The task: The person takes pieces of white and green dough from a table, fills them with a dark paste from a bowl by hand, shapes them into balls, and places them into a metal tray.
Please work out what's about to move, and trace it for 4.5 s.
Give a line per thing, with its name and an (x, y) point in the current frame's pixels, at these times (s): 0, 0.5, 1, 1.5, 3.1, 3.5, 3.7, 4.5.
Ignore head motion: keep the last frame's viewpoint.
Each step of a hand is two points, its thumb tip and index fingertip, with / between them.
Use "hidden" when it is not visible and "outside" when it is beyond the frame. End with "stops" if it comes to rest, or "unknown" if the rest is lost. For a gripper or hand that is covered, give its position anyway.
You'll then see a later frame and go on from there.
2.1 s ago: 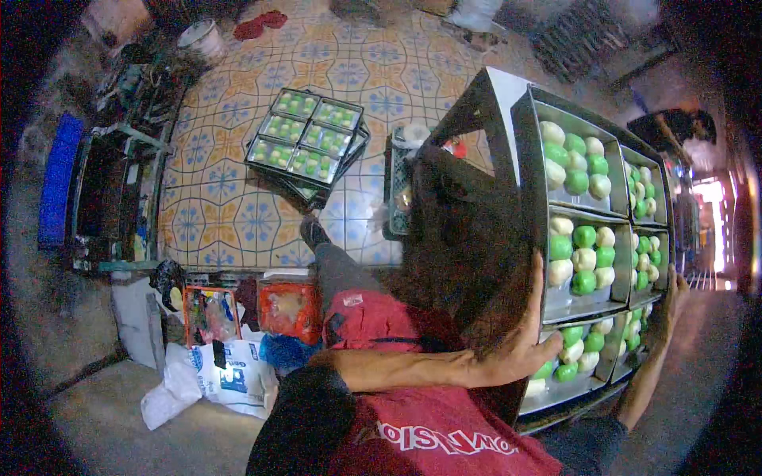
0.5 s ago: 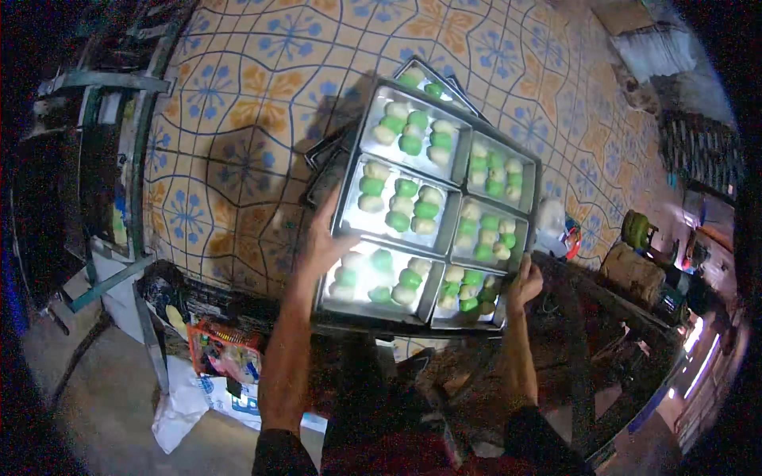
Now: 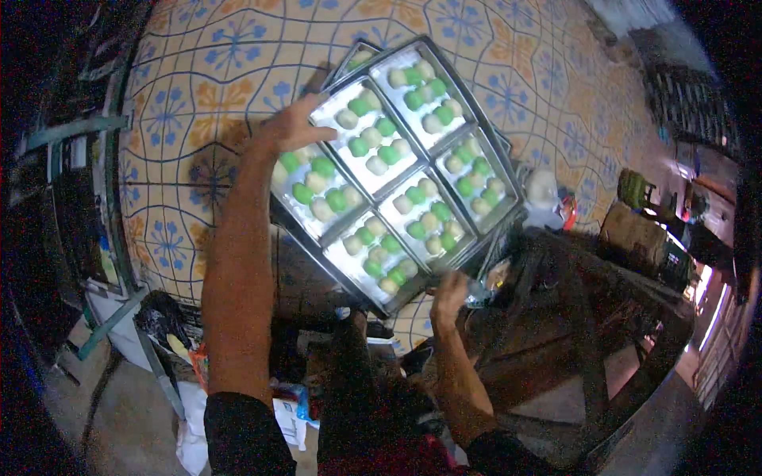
metal tray of green and white dough balls: (402, 178) (384, 164) (384, 164) (384, 164) (384, 164) (384, 164) (384, 164) hidden
left hand: (334, 135)/(332, 96) (333, 206)/(330, 178) (393, 210)/(395, 189) (344, 327)/(335, 313) outside (562, 474)/(561, 455) (562, 470)/(560, 452) outside
right hand: (447, 270)/(452, 269) (443, 280)/(442, 279) (427, 332)/(427, 330) (453, 373)/(454, 368) (563, 473)/(561, 462) (574, 463)/(576, 448) (571, 463)/(571, 445) (592, 424)/(595, 421)

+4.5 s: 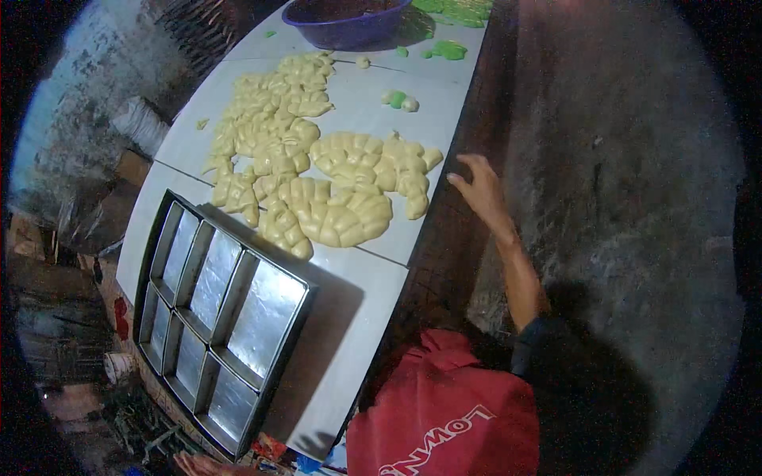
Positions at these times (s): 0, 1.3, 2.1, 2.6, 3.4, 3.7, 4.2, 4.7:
piece of white dough: (426, 158) (430, 143) (437, 138) (417, 85) (388, 16) (331, 41) (357, 41) (380, 33)
left hand: (197, 454)/(175, 458) (417, 154)/(409, 147) (426, 162)/(416, 149) (433, 85)/(405, 87) (415, 50)/(399, 55) (401, 65)/(388, 64) (395, 68)/(386, 70) (375, 39)/(375, 43)
right hand: (454, 174)/(460, 158) (431, 150)/(424, 144) (437, 138)/(430, 140) (420, 76)/(405, 84) (382, 9)/(379, 14) (334, 41)/(329, 40) (343, 38)/(346, 43) (376, 19)/(371, 23)

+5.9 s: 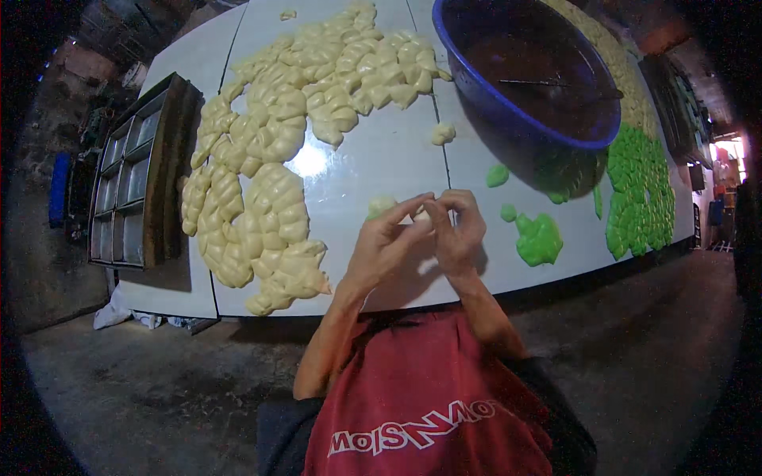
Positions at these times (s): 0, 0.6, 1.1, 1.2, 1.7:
piece of white dough: (421, 218) (416, 249) stops
piece of white dough: hidden hidden (307, 283) (307, 283) (335, 278)
left hand: (428, 223)/(427, 198) (342, 240)/(331, 217) (261, 291)/(250, 283) (258, 295)/(249, 288) (320, 295)/(305, 281)
right hand: (425, 205)/(439, 194) (426, 251)/(429, 237) (360, 260)/(357, 241) (339, 278)/(332, 257) (348, 280)/(344, 268)

